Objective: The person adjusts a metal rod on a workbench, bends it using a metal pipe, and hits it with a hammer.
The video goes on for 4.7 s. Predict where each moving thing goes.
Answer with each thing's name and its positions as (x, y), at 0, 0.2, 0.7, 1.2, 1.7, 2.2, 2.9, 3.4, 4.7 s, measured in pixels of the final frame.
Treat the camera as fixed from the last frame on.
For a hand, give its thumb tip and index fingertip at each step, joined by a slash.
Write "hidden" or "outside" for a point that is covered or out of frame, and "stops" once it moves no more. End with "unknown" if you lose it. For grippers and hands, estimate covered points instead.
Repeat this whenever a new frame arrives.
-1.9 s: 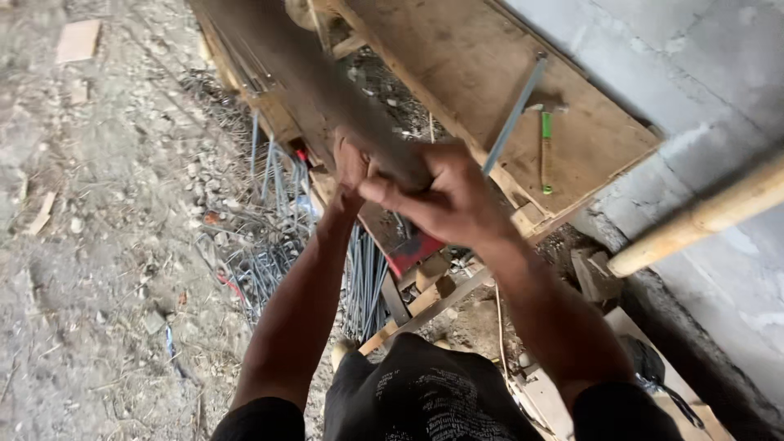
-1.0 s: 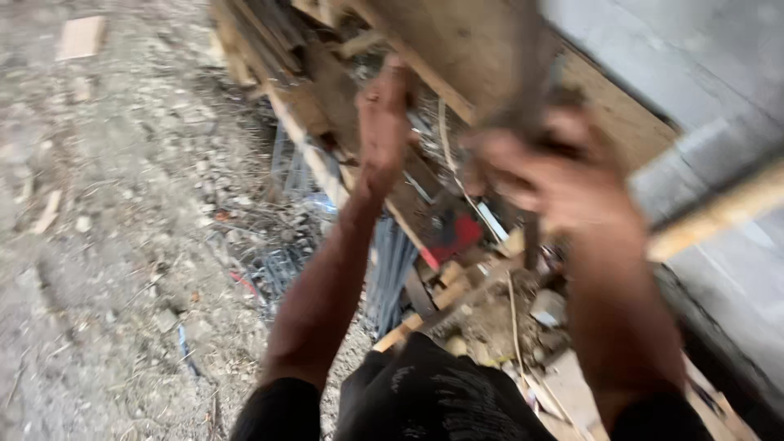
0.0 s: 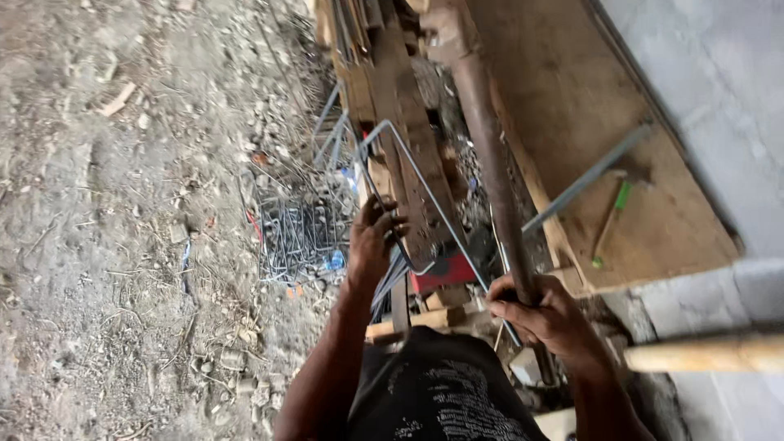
long rusty metal bending pipe: (505, 214) (506, 240) (484, 258) (476, 263) (472, 275) (479, 280) (553, 295) (566, 284) (564, 266)
left hand: (391, 211)/(387, 198) (390, 213)/(380, 187) (389, 211)/(380, 186) (389, 211)/(379, 188) (395, 216)/(385, 191) (397, 224)/(383, 202) (461, 322)/(453, 323) stops
right hand: (489, 306)/(488, 308) (484, 321)/(488, 320) (456, 312)/(465, 309) (454, 304)/(461, 302) (455, 305)/(465, 308) (466, 306)/(474, 318) (561, 312)/(579, 343) (579, 300)/(608, 320) (576, 279)/(592, 272)

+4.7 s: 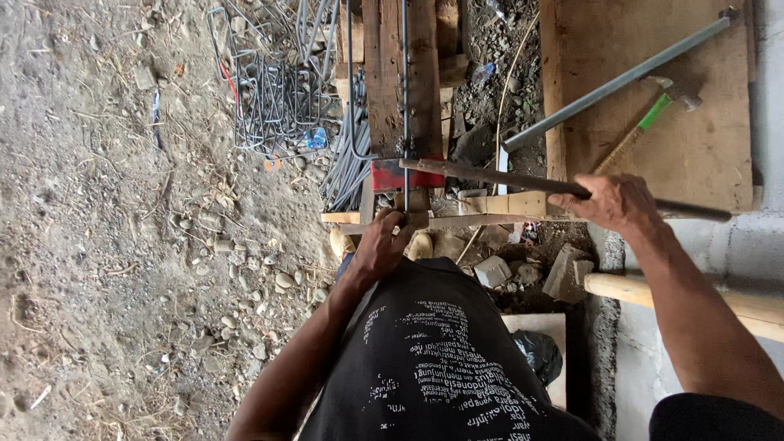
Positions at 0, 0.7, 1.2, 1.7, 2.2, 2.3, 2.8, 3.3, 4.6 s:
long rusty metal bending pipe: (551, 186) (544, 211) (544, 219) (471, 276) (428, 294) (443, 289) (435, 287) (425, 291) (360, 292)
gray steel rod bent into a rectangular loop: (392, 80) (394, 80) (393, 101) (391, 124) (383, 91) (386, 87) (393, 89) (397, 81) (385, 66)
left hand: (414, 224)/(410, 229) (404, 217)/(380, 189) (394, 215)/(369, 156) (364, 202)/(374, 152) (339, 180)/(367, 157) (343, 185)/(367, 159) (347, 190)/(372, 160) (340, 188)/(372, 151) (351, 151)/(366, 144)
right hand: (558, 204)/(580, 198) (540, 227)/(563, 228) (539, 230)/(566, 238) (461, 289)/(480, 309) (417, 304)/(431, 335) (428, 304)/(444, 328) (421, 300)/(431, 321) (415, 317)/(415, 337) (336, 305)/(326, 335)

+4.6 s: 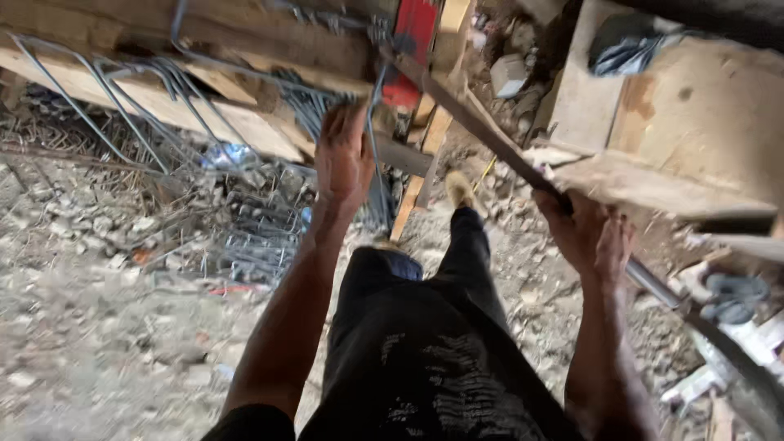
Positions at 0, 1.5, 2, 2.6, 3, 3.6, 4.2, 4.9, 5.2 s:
long rusty metal bending pipe: (527, 172) (539, 173) (524, 150) outside outside outside (359, 37) (404, 7) outside
gray steel rod bent into a rectangular loop: (284, 43) (283, 39) (284, 53) outside (350, 35) (315, 123) (334, 139) (347, 150) (337, 147)
left hand: (363, 128)/(366, 98) (381, 133)/(372, 108) (300, 88)/(297, 86) outside (398, 26)/(395, 21) (281, 240)/(285, 222) (319, 239)/(320, 228) (291, 262)/(284, 237) (285, 263)/(271, 233)
right hand: (535, 200)/(563, 226) (548, 199)/(566, 216) (557, 177)/(576, 189) outside/(487, 29) (485, 54)/(497, 56) (401, 32)/(405, 38) (409, 65)/(424, 61) outside outside

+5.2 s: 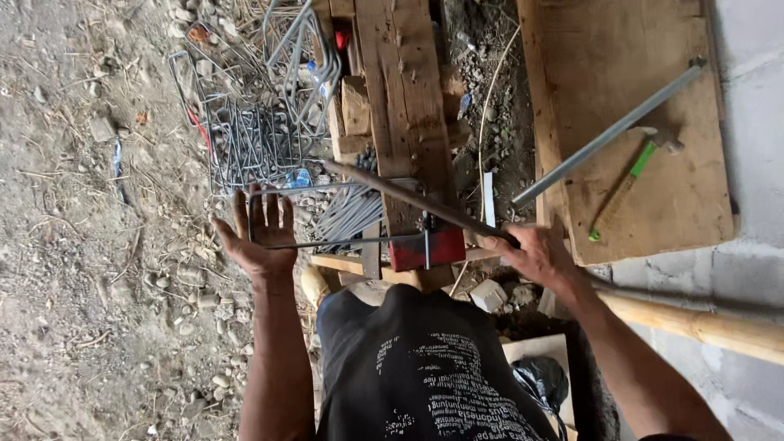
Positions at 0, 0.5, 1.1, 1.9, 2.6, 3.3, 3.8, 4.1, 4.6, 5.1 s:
long rusty metal bending pipe: (475, 227) (466, 345) (411, 381) (358, 381) (431, 369) (517, 311) (567, 280) (582, 254) (562, 283) (562, 285)
left hand: (214, 221)/(239, 194) (228, 204)/(250, 191) (235, 200)/(254, 190) (247, 184)/(266, 177) (249, 193)/(271, 195) (331, 249)/(348, 177) stops
right hand: (492, 237)/(510, 256) (474, 392)/(482, 412) (401, 425)/(400, 424) (333, 414)/(330, 421) (416, 414)/(411, 417) (538, 345)/(535, 344) (579, 300)/(593, 301) (592, 268)/(605, 250) (573, 302)/(590, 295) (575, 302)/(584, 286)

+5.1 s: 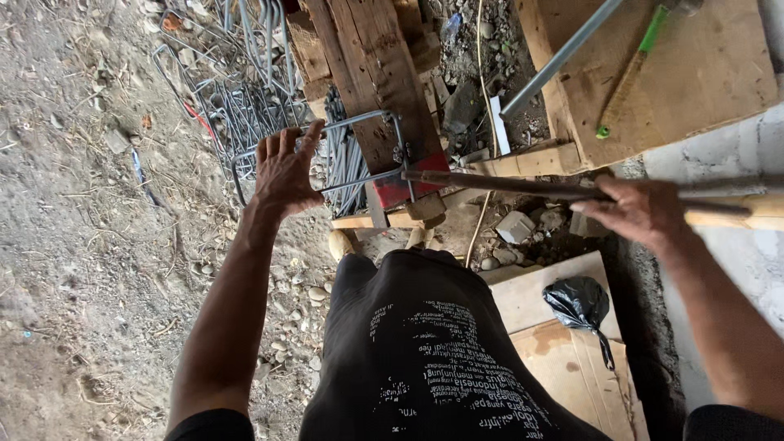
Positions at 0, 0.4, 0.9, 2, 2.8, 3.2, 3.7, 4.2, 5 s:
long rusty metal bending pipe: (570, 192) (568, 193) (555, 194) (472, 284) (471, 301) (459, 319) (437, 326) (335, 305) (367, 285)
left hand: (319, 202)/(320, 120) (317, 200)/(318, 118) (315, 195)/(317, 114) (327, 198)/(316, 120) (463, 258)/(461, 260) (452, 269)/(451, 276) (440, 279)/(439, 290) (358, 272)/(359, 279) (303, 238)/(324, 223)
right hand: (584, 207)/(595, 189) (570, 210)/(601, 204) (569, 211)/(590, 208) (468, 308)/(483, 325) (473, 316)/(485, 330) (471, 368)/(471, 383) (439, 375)/(442, 397) (301, 349)/(304, 365) (334, 316)/(338, 334)

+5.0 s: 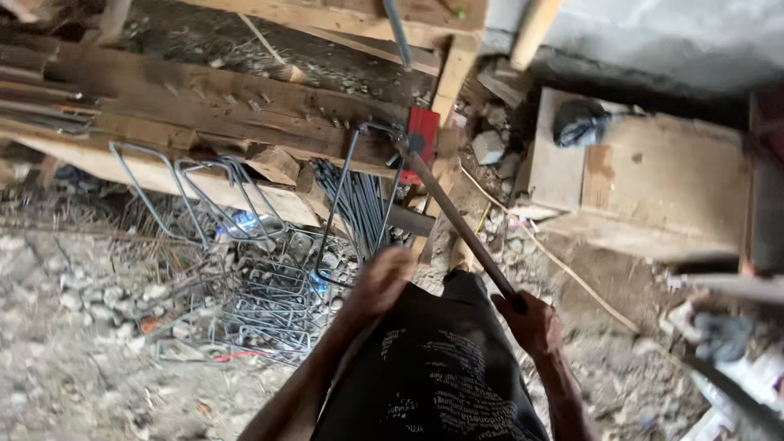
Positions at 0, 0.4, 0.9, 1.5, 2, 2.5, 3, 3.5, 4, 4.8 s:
long rusty metal bending pipe: (480, 255) (514, 206) (525, 205) (473, 207) (489, 201) (481, 211) (508, 195) (533, 156) (463, 202) (446, 199)
gray steel rod bent into a rectangular loop: (361, 206) (362, 203) (413, 124) (395, 162) (389, 187) (381, 179) (372, 199) (333, 134) (373, 159) (387, 245)
left hand: (414, 272)/(411, 248) (330, 261)/(320, 251) (342, 208)/(324, 188) (338, 254)/(311, 226) (358, 285)/(339, 261) (323, 263)/(304, 242) (327, 280)/(320, 270) (313, 208)/(296, 197) (353, 240)/(348, 234) (357, 324)/(350, 322)
right hand: (494, 296)/(511, 307) (551, 251)/(566, 258) (594, 223)/(591, 236) (524, 248)/(521, 249) (546, 231)/(546, 232) (514, 232)/(523, 238) (564, 209)/(567, 223) (548, 171)/(557, 185) (499, 226)/(504, 229) (482, 220)/(486, 225)

